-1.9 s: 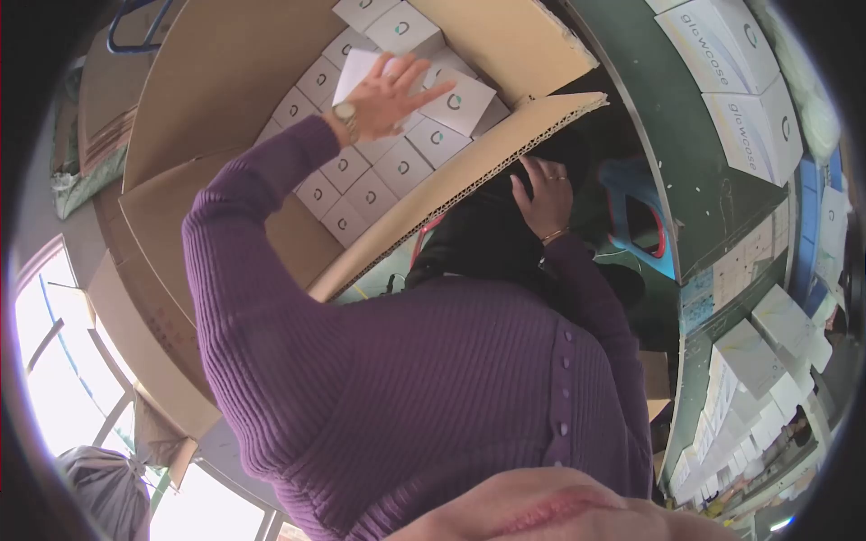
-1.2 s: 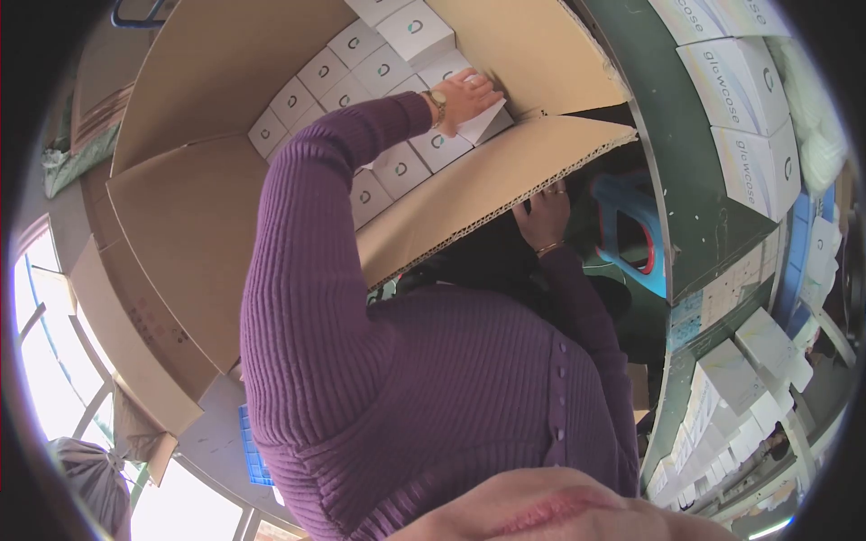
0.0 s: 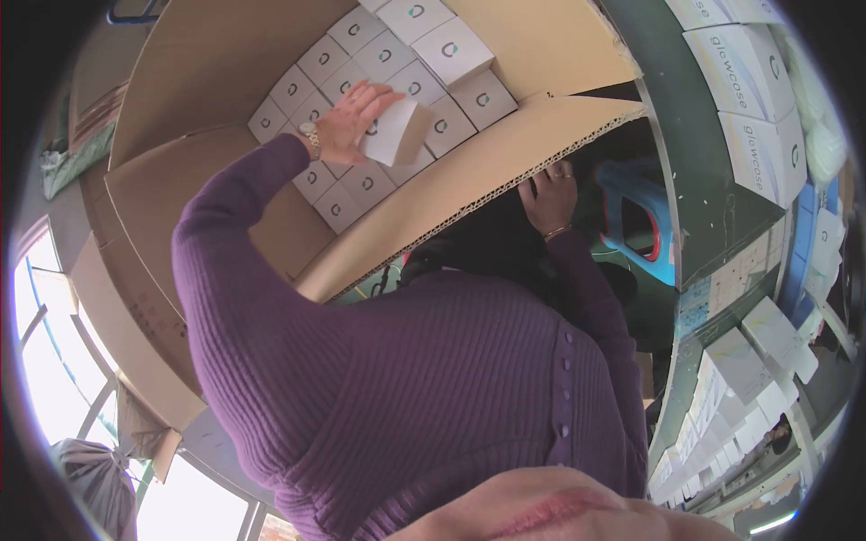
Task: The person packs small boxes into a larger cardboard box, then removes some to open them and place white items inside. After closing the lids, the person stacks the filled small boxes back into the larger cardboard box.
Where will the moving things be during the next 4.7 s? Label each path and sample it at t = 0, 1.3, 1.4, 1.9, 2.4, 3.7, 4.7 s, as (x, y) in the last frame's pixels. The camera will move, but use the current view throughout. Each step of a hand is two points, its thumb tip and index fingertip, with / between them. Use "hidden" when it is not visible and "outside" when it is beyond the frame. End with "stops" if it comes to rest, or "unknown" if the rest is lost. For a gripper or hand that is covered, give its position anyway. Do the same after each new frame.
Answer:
small white glowcose box: (396, 131) (480, 109) (485, 108) (488, 91) stops
small white glowcose box: (739, 72) (739, 72) (739, 72) (739, 72) (739, 72) (730, 132) (222, 56)
small white glowcose box: (765, 154) (765, 154) (765, 154) (765, 154) (754, 201) (757, 236) (277, 8)
left hand: (367, 160)/(402, 96) (466, 106)/(501, 76) (462, 109)/(501, 75) outside (707, 113)/(760, 118) (733, 209)/(786, 221) unknown
right hand: (526, 171)/(535, 179) (523, 180)/(523, 176) (525, 177)/(524, 167) (769, 150)/(818, 152) (741, 141)/(781, 110) (551, 262)/(570, 239) (552, 198)/(563, 174)

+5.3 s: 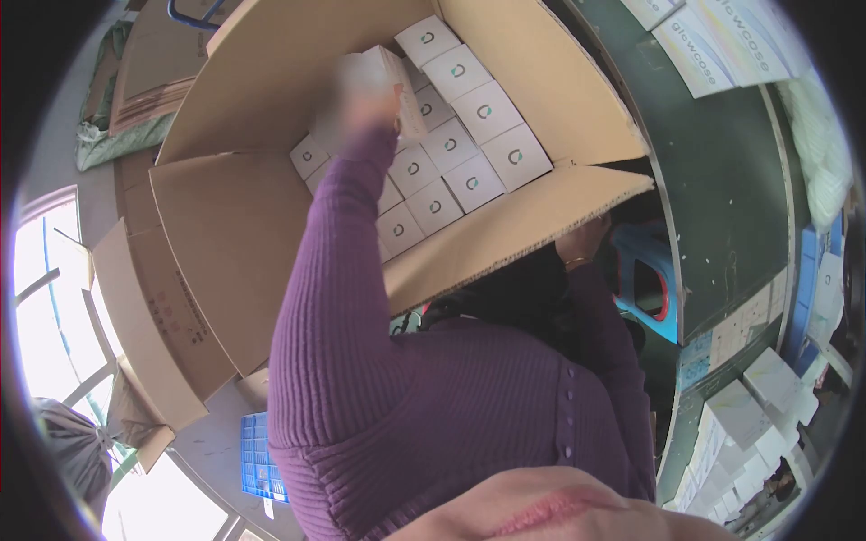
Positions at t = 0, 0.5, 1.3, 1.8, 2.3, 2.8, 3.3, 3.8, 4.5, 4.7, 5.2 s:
small white glowcose box: (383, 105) hidden hidden hidden hidden hidden (412, 98) stops
small white glowcose box: hidden hidden hidden outside (549, 51) (460, 123) (443, 139) stops
small white glowcose box: (784, 61) (784, 61) (784, 61) hidden (775, 221) (727, 243) (729, 243) (588, 301) (458, 188) stops
right hand: (564, 214)/(569, 194) (557, 216)/(566, 196) (621, 234)/(620, 220) unknown

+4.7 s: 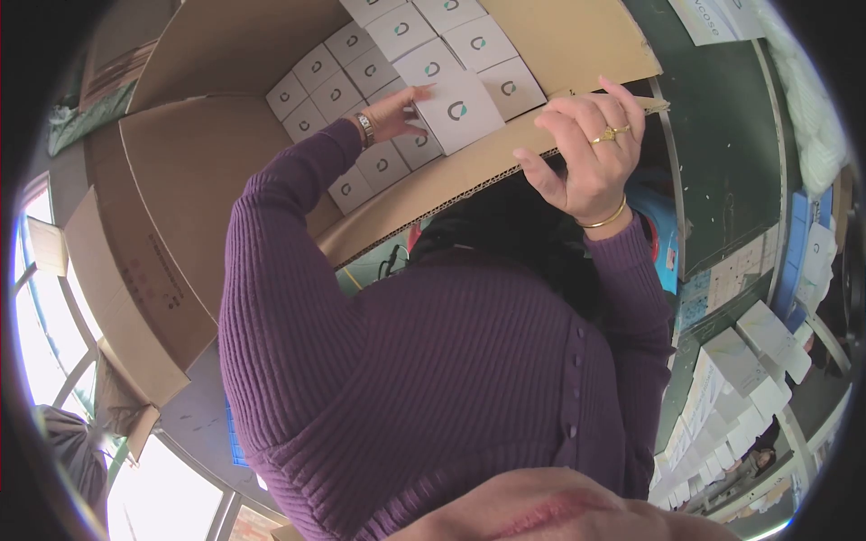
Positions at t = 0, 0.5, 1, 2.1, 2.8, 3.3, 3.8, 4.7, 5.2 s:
small white glowcose box: hidden hidden hidden outside (706, 31) (712, 56) (539, 27) (359, 64) (305, 93)
small white glowcose box: (720, 18) (720, 18) (720, 18) (714, 5) (727, 111) (745, 134) (567, 37) (321, 30) hidden
left hand: (432, 91)/(440, 90) (430, 93)/(435, 98) (409, 53)/(391, 67) unknown

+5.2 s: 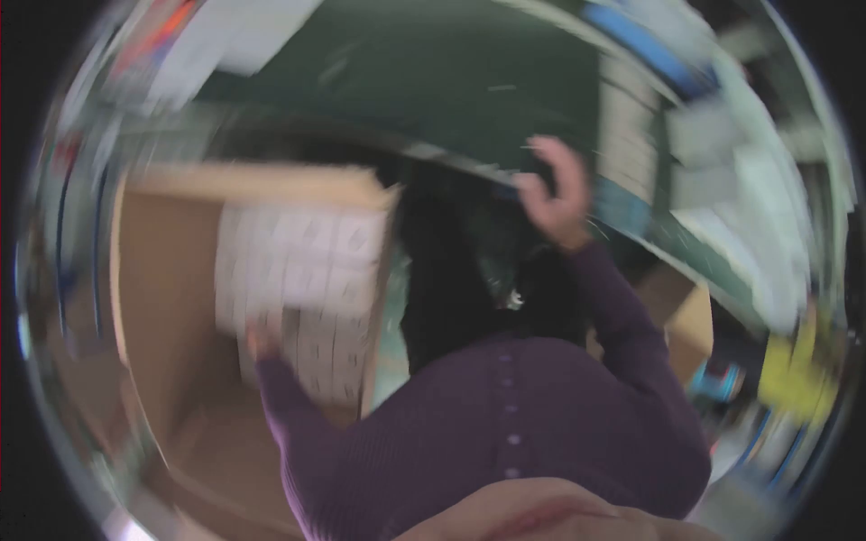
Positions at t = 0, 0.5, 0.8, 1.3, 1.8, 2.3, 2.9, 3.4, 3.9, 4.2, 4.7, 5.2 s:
small white glowcose box: hidden (758, 275) (756, 264) (749, 279) (733, 289) (730, 283) (714, 300) (722, 302) (725, 250) (661, 102) (711, 145) (711, 145)
small white glowcose box: hidden (743, 185) (743, 185) (743, 185) (743, 185) (743, 185) (743, 185) (743, 185) (743, 185) (737, 192) (704, 232) (692, 244)
left hand: (267, 299)/(263, 287) (167, 188)/(142, 191) unknown
right hand: (566, 176)/(580, 153) (686, 236)/(699, 225) (742, 241)/(747, 251) (702, 262)/(707, 261) (727, 270)/(734, 264) (773, 265)/(748, 237) (705, 279)/(717, 270) (698, 283)/(706, 272) (712, 263)/(712, 240) (741, 188)/(752, 195) (695, 246)/(697, 248) (702, 265)/(704, 255)

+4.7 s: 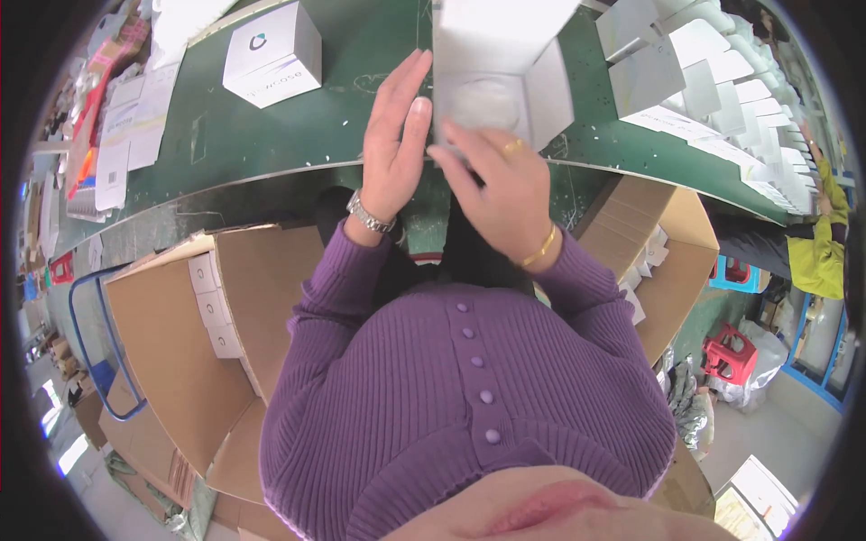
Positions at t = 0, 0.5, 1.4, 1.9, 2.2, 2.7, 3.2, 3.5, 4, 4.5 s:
small white glowcose box: (487, 97) (471, 123) (468, 133) (468, 135) (462, 137) (419, 97) (245, 66) (253, 68) stops
small white glowcose box: hidden hidden hidden hidden hidden (653, 100) (653, 100) (658, 105) (498, 134) (489, 129)
left hand: (421, 103)/(422, 62) (435, 93)/(415, 55) (425, 143)/(449, 94) (429, 151)/(437, 143) (441, 167)/(437, 153) (459, 131)/(439, 99) (300, 64)/(306, 35) (335, 94)/(325, 67) (436, 128)/(433, 74) (485, 128)/(458, 73)
right hand: (456, 128)/(472, 125) (488, 139)/(489, 125) (494, 155)/(510, 127) (486, 159)/(502, 146) (492, 167)/(498, 154) (517, 157)/(507, 125) (647, 127)/(666, 120) (646, 91)/(648, 103) (529, 148)/(556, 130) (542, 140)/(519, 135)

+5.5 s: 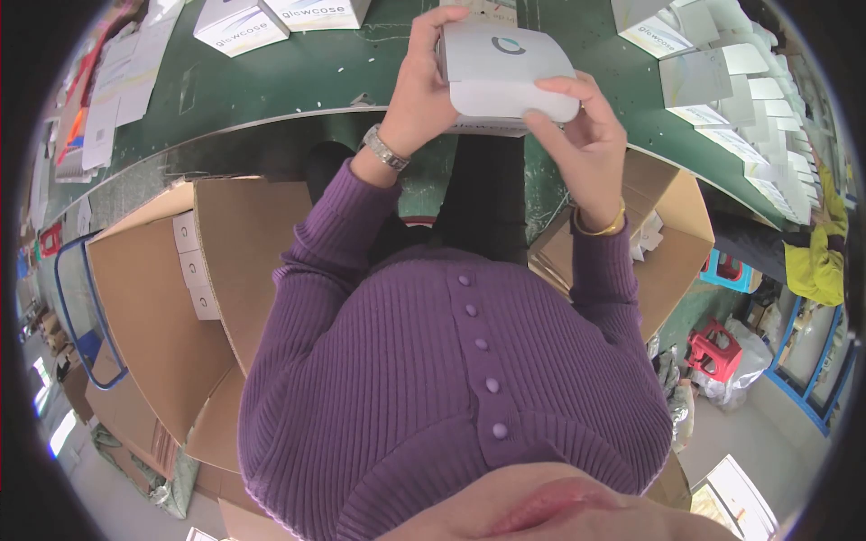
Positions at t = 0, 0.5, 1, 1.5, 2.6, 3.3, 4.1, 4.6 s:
small white glowcose box: (501, 78) (504, 77) (510, 71) outside outside stops
small white glowcose box: (659, 23) (659, 23) (659, 23) (659, 23) (524, 35) (504, 57) (469, 67) (474, 77)
left hand: (487, 85)/(460, 18) (470, 103)/(481, 86) (468, 98)/(474, 83) (399, 92)/(401, 71) (431, 83)/(428, 45) (466, 73)/(495, 47) (457, 87)/(461, 45) (436, 87)/(449, 70)
right hand: (538, 109)/(541, 86) (519, 112)/(538, 95) (508, 120)/(517, 99) (399, 4)/outside (491, 71)/(491, 84) (512, 84)/(507, 92) (504, 110)/(530, 70) (509, 107)/(516, 91)

